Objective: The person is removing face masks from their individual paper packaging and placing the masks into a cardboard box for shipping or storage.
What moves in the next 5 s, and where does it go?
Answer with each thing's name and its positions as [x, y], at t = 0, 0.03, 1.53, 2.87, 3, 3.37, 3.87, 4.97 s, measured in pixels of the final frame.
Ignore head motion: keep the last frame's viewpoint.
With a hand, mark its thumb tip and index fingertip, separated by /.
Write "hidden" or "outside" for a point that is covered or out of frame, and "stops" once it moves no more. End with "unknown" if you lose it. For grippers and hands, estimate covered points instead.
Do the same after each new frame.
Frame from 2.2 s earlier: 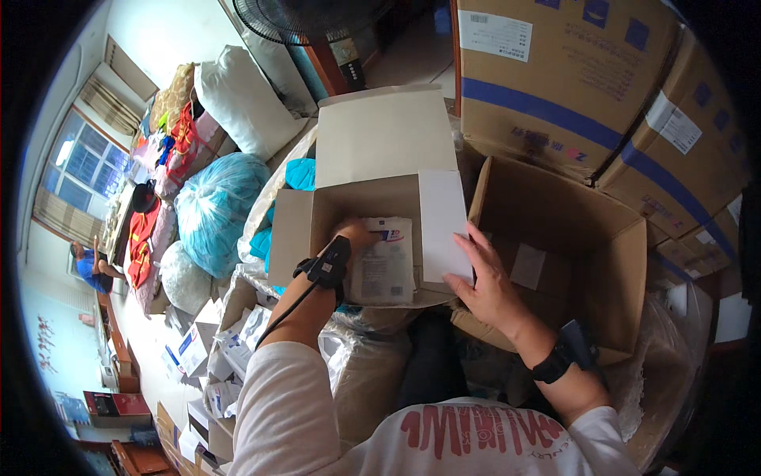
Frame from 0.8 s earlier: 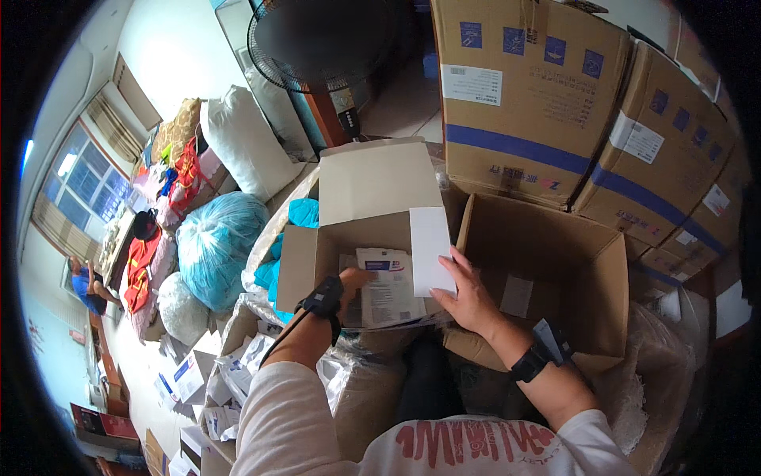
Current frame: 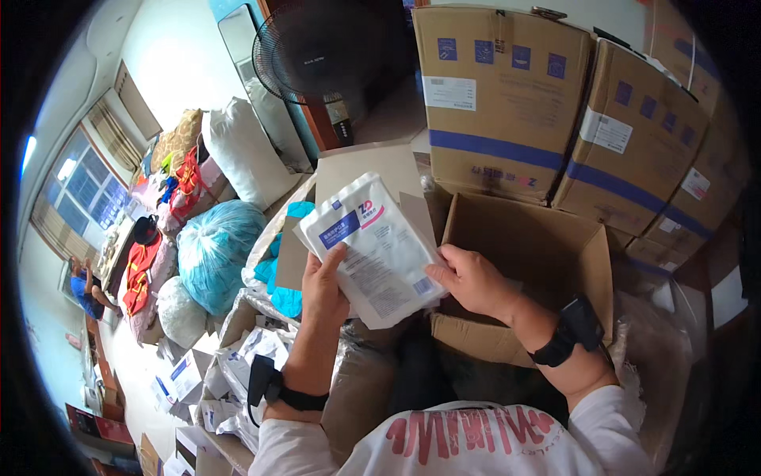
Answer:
white paper mask packets: [373, 250] [379, 255] [433, 351] [430, 339] [426, 337] [426, 344] [266, 355] hidden
teal folded face masks: hidden hidden [434, 309] [494, 377] [489, 377] [485, 379] [529, 226] [613, 320]
white elastic mask straps: hidden hidden hidden [451, 394] [444, 387] [443, 392] [501, 280] [589, 359]
left hand: [343, 248]/[336, 231] [343, 251]/[336, 234] [414, 280]/[421, 289] [408, 310]/[409, 303] [406, 311]/[407, 304] [416, 317]/[415, 313] [245, 364]/[251, 363] [331, 249]/[322, 237]
right hand: [431, 268]/[438, 262] [436, 271]/[443, 268] [493, 408]/[505, 401] [470, 328]/[467, 321] [466, 322]/[463, 315] [457, 330]/[453, 321] [567, 219]/[560, 213] [636, 305]/[636, 304]

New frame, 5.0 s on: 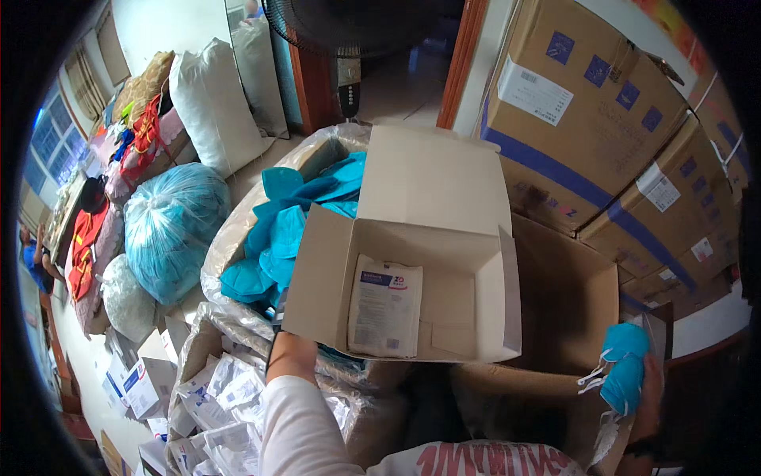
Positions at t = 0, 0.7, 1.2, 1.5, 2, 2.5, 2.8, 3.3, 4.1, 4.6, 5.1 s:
teal folded face masks: [624, 367] [583, 401] [610, 414] [606, 412] [591, 405] [582, 399] [587, 396] [570, 399] [561, 387] [580, 404] [550, 406]
white elastic mask straps: [597, 399] [531, 422] [577, 442] [597, 449] [591, 425] [590, 419] [593, 412] [591, 403] [587, 389] [574, 430] [590, 385]
left hand: [330, 250]/[317, 231] [547, 401]/[546, 359] [603, 389]/[593, 391] [611, 400]/[601, 386] [597, 393]/[581, 383] [593, 389]/[578, 378] [598, 386]/[586, 379] [578, 386]/[564, 375] [604, 316]/[570, 327] [627, 346]/[600, 347] [587, 344]/[566, 345]
right hand: [648, 358]/[644, 354] [609, 377]/[601, 371] [640, 376]/[648, 363] [636, 368]/[640, 359] [622, 383]/[621, 376] [632, 375]/[632, 360] [613, 384]/[597, 368] [595, 389]/[581, 389] [595, 401]/[578, 401] [589, 417]/[579, 389] [612, 378]/[595, 388]

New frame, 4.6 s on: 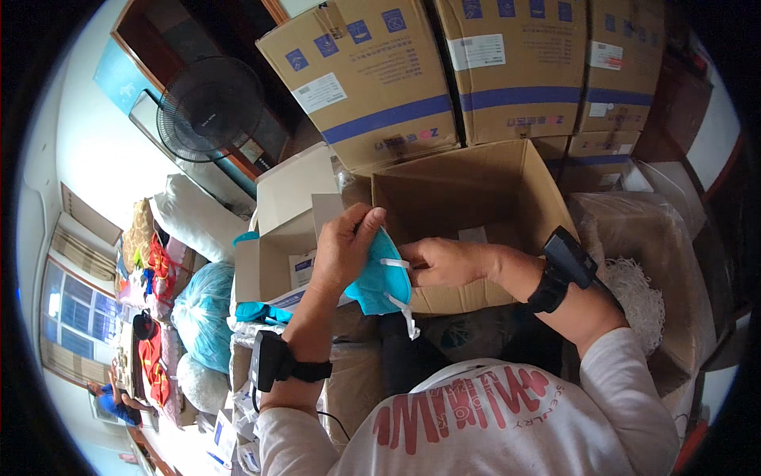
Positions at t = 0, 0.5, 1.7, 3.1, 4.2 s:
teal folded face masks: [380, 276] [347, 285] [360, 312] [370, 358] [403, 351]
white elastic mask straps: [404, 303] [410, 259] [408, 264] [385, 300] [417, 307]
left hand: [380, 211]/[374, 225] [345, 230]/[344, 239] [384, 273]/[378, 265] [356, 298]/[370, 314] [416, 315]/[416, 309]
right hand: [407, 285]/[387, 265] [439, 242]/[439, 260] [432, 253]/[432, 264] [433, 303]/[435, 310] [437, 308]/[417, 294]

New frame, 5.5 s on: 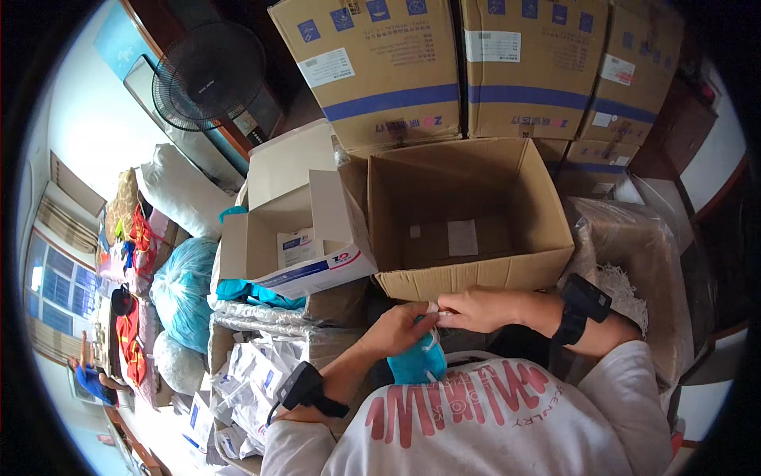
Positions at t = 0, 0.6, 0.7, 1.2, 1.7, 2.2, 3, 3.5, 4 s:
teal folded face masks: [416, 358] [419, 360] [417, 362] [413, 375] [347, 359] [387, 269] [358, 225] stops
white elastic mask straps: [430, 315] [431, 315] [433, 324] [454, 335] [396, 336] [433, 292] [414, 254] [410, 266] [416, 262]
left hand: [432, 319]/[436, 318] [429, 320]/[432, 320] [436, 330]/[436, 330] [439, 376]/[437, 366] [367, 333]/[371, 325] [362, 199]/[377, 211] [324, 153]/[340, 163] [330, 148]/[346, 161] [330, 150]/[346, 161]
right hand: [441, 321]/[448, 314] [438, 324]/[453, 333] [444, 331]/[460, 338] [512, 366]/[524, 366] [563, 312]/[572, 324] [479, 245]/[470, 267] [461, 267]/[439, 291] [435, 275]/[417, 276] [435, 268]/[418, 281]

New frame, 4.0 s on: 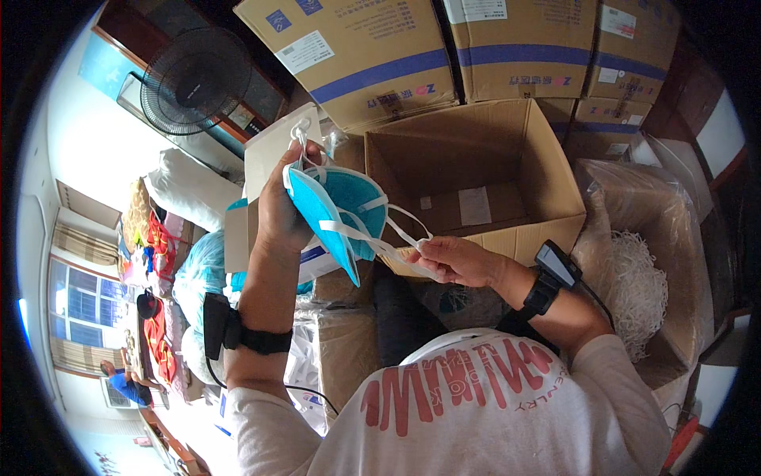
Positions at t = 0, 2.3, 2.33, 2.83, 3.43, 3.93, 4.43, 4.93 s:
teal folded face masks: [337, 214] [399, 342] [398, 343] [391, 349] [417, 362] [384, 329] [380, 305] [369, 302]
white elastic mask straps: [398, 244] [413, 292] [414, 294] [453, 335] [438, 322] [416, 315] [409, 306] [388, 292]
left hand: [291, 142]/[311, 150] [422, 298]/[422, 308] [424, 299]/[426, 311] [462, 353]/[454, 372] [447, 337]/[446, 341] [405, 279]/[404, 275] [364, 237]/[385, 246] [355, 214]/[359, 227]
right hand: [425, 247]/[410, 261] [423, 301]/[440, 317] [423, 302]/[441, 318] [500, 341]/[513, 345] [561, 292]/[559, 303] [493, 302]/[496, 297] [405, 302]/[390, 287] [336, 283]/[347, 283]

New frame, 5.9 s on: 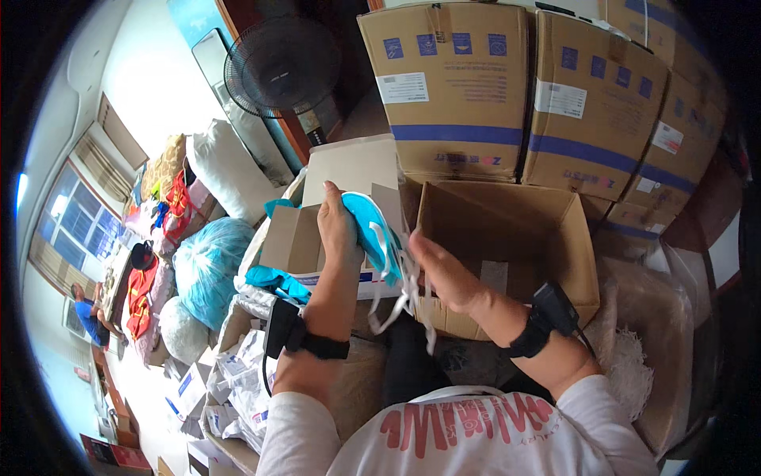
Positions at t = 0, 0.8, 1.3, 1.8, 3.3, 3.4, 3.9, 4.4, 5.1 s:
teal folded face masks: [373, 236] [409, 233] [357, 198] [405, 205] [282, 256] [259, 261] [253, 260] hidden hidden
white elastic mask straps: [404, 300] [432, 226] [441, 275] [431, 229] [343, 331] [353, 360] [645, 294] hidden hidden
left hand: [324, 182]/[353, 195] [377, 183]/[390, 208] [303, 167]/[327, 171] [356, 177]/[376, 190] [240, 248]/[261, 246] [211, 270]/[227, 265] [243, 283]/[256, 289] [223, 262]/[216, 258] [356, 289]/[353, 285]
right hand: [413, 231]/[393, 246] [426, 223]/[417, 224] [430, 251]/[433, 263] [410, 223]/[437, 217] [369, 363]/[360, 357] [380, 378]/[372, 374] [661, 273]/[658, 276] [629, 246]/[627, 251] [358, 241]/[364, 244]

